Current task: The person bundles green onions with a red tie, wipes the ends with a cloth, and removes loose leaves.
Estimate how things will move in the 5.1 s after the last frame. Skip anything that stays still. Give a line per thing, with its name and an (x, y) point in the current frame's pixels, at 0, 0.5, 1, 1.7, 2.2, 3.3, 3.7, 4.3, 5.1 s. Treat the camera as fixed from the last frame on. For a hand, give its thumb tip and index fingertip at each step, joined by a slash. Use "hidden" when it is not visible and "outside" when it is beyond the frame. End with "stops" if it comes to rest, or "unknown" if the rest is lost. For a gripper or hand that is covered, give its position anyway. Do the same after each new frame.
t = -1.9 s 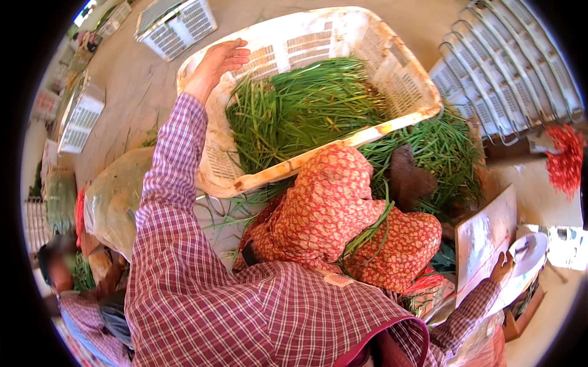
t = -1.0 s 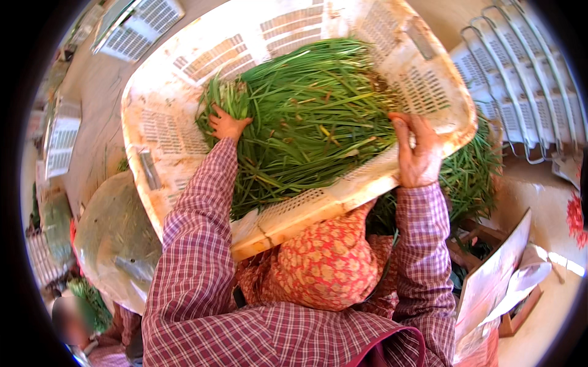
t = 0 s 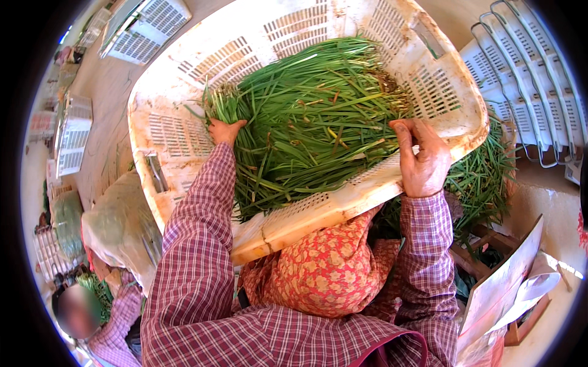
white plastic crate: (308, 119) (310, 119) (306, 124) (312, 110) (298, 91) stops
bunch of green onions: (234, 124) (236, 124) (228, 131) (165, 101) hidden (493, 148) (403, 96) (576, 156) (550, 207)
loose green onion leaves: hidden hidden hidden hidden hidden hidden (526, 206) (534, 213) (554, 196)
left hand: (245, 121)/(212, 118) (248, 112)/(212, 111) (225, 118)/(215, 114) (140, 55)/(150, 38) unknown
right hand: (401, 128)/(400, 126) (400, 127)/(400, 127) (405, 125)/(403, 124) (392, 117)/(398, 98) unknown

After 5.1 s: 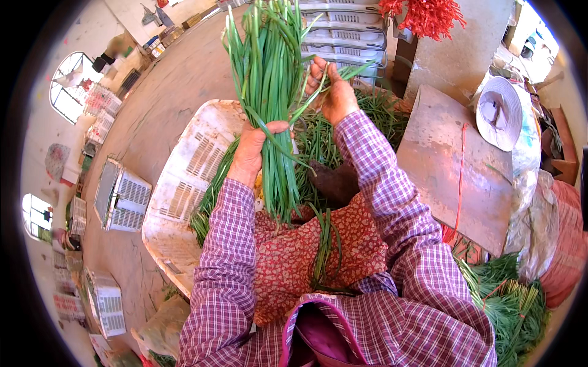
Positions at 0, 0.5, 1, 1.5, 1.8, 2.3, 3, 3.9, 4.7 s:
bunch of green onions: (271, 106) (267, 96) (278, 96) (281, 97) (273, 93) (266, 100) (252, 118) (255, 130) (255, 126)
loose green onion leaves: (345, 75) (420, 46) hidden hidden hidden hidden hidden hidden hidden
single green onion stalk: (305, 103) (319, 98) (324, 98) (337, 57) (388, 36) (327, 62) (307, 76) (300, 85) (309, 94)
left hand: (285, 125)/(283, 115) (279, 117)/(278, 109) (293, 125)/(293, 111) (290, 130)/(283, 113) (265, 129)/(254, 103) (253, 129)/(243, 111) (242, 136)/(233, 112) (247, 141)/(249, 115) (240, 141)/(237, 116)
right hand: (333, 63)/(314, 59) (398, 48)/(397, 58) (336, 80)/(322, 88) (321, 57)/(338, 38) (381, 40)/(376, 37) (320, 68)/(325, 59) (307, 82)/(309, 75) (293, 92)/(291, 82) (304, 100)/(311, 92)

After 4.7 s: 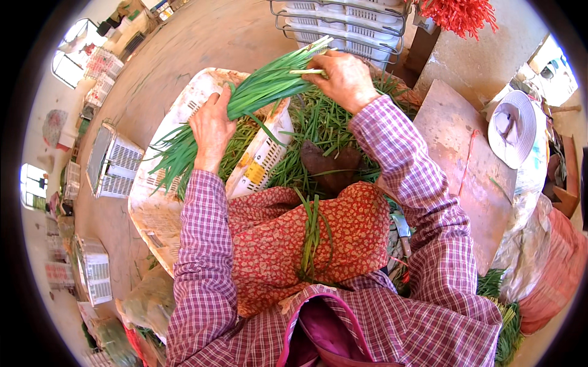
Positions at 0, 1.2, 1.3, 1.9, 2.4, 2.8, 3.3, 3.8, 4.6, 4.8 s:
bunch of green onions: (246, 103) (251, 78) (253, 78) (256, 83) (263, 88) (242, 81) (266, 90) (271, 90) (268, 87) (265, 86)
single green onion stalk: (312, 72) (356, 36) (349, 37) (386, 27) (353, 16) (406, 17) (360, 19) (354, 25) (358, 37) (357, 32)
left hand: (230, 117)/(228, 90) (239, 121)/(237, 105) (239, 121)/(237, 105) (243, 124)/(239, 104) (245, 129)/(243, 106) (239, 123)/(234, 99) (248, 129)/(244, 104) (250, 132)/(247, 107) (246, 127)/(241, 101) (246, 126)/(241, 100)
right hand: (306, 78)/(315, 69) (342, 35)/(353, 35) (333, 37)/(346, 37) (374, 31)/(385, 25) (341, 26)/(348, 21) (400, 19)/(407, 10) (342, 38)/(341, 26) (350, 30)/(352, 21) (339, 50)/(350, 48) (341, 46)/(348, 47)

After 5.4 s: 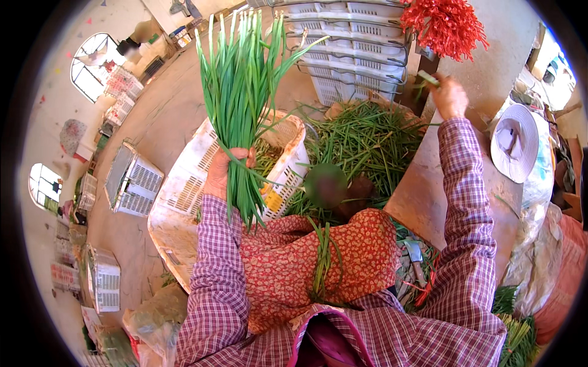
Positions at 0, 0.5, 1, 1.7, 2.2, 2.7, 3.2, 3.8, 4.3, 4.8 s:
bunch of green onions: (239, 115) (249, 115) (263, 122) (274, 124) (269, 126) (274, 124) (280, 129) (299, 131) (338, 138) (308, 181)
single green onion stalk: (430, 80) (371, 39) (429, 31) (377, 45) (460, 33) (326, 69) (402, 39) (298, 128) (358, 105) (338, 169)
left hand: (244, 153)/(247, 141) (250, 157)/(261, 142) (256, 167)/(270, 146) (264, 168)/(274, 154) (265, 159)/(273, 144) (274, 158)/(276, 143) (276, 159)/(278, 144) (303, 155)/(287, 134) (302, 157)/(304, 139) (227, 127)/(277, 109)
right hand: (426, 83)/(432, 78) (342, 36)/(347, 36) (403, 24)/(403, 27) (355, 53)/(350, 52) (432, 27)/(429, 27) (309, 83)/(325, 70) (389, 44)/(397, 42) (281, 136)/(293, 116) (335, 117)/(325, 122) (326, 192)/(293, 186)

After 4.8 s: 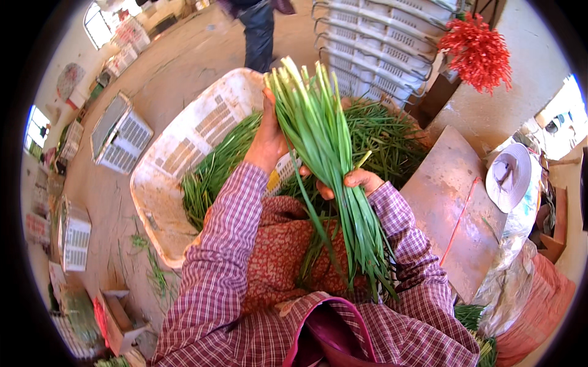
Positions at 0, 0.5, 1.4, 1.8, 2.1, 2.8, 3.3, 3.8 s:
bunch of green onions: (331, 165) (327, 205) (327, 206) (326, 204) (327, 204) (327, 205) (324, 198) (289, 70)
single green onion stalk: (362, 161) (375, 176) (347, 153) (346, 151) (347, 151) hidden hidden hidden
left hand: (263, 90)/(312, 87) (321, 129)/(335, 120) (328, 134)/(334, 132) (326, 131)/(332, 130) (328, 133)/(335, 131) (324, 128)/(331, 128) (310, 116)/(316, 118) (239, 6)/(242, 6)
right hand: (349, 180)/(311, 167) (356, 178)/(355, 169) (338, 157)/(338, 147) (339, 155)/(343, 146) (340, 154)/(347, 145) (333, 146)/(342, 139) (362, 117)/(353, 122) (392, 121)/(395, 113)

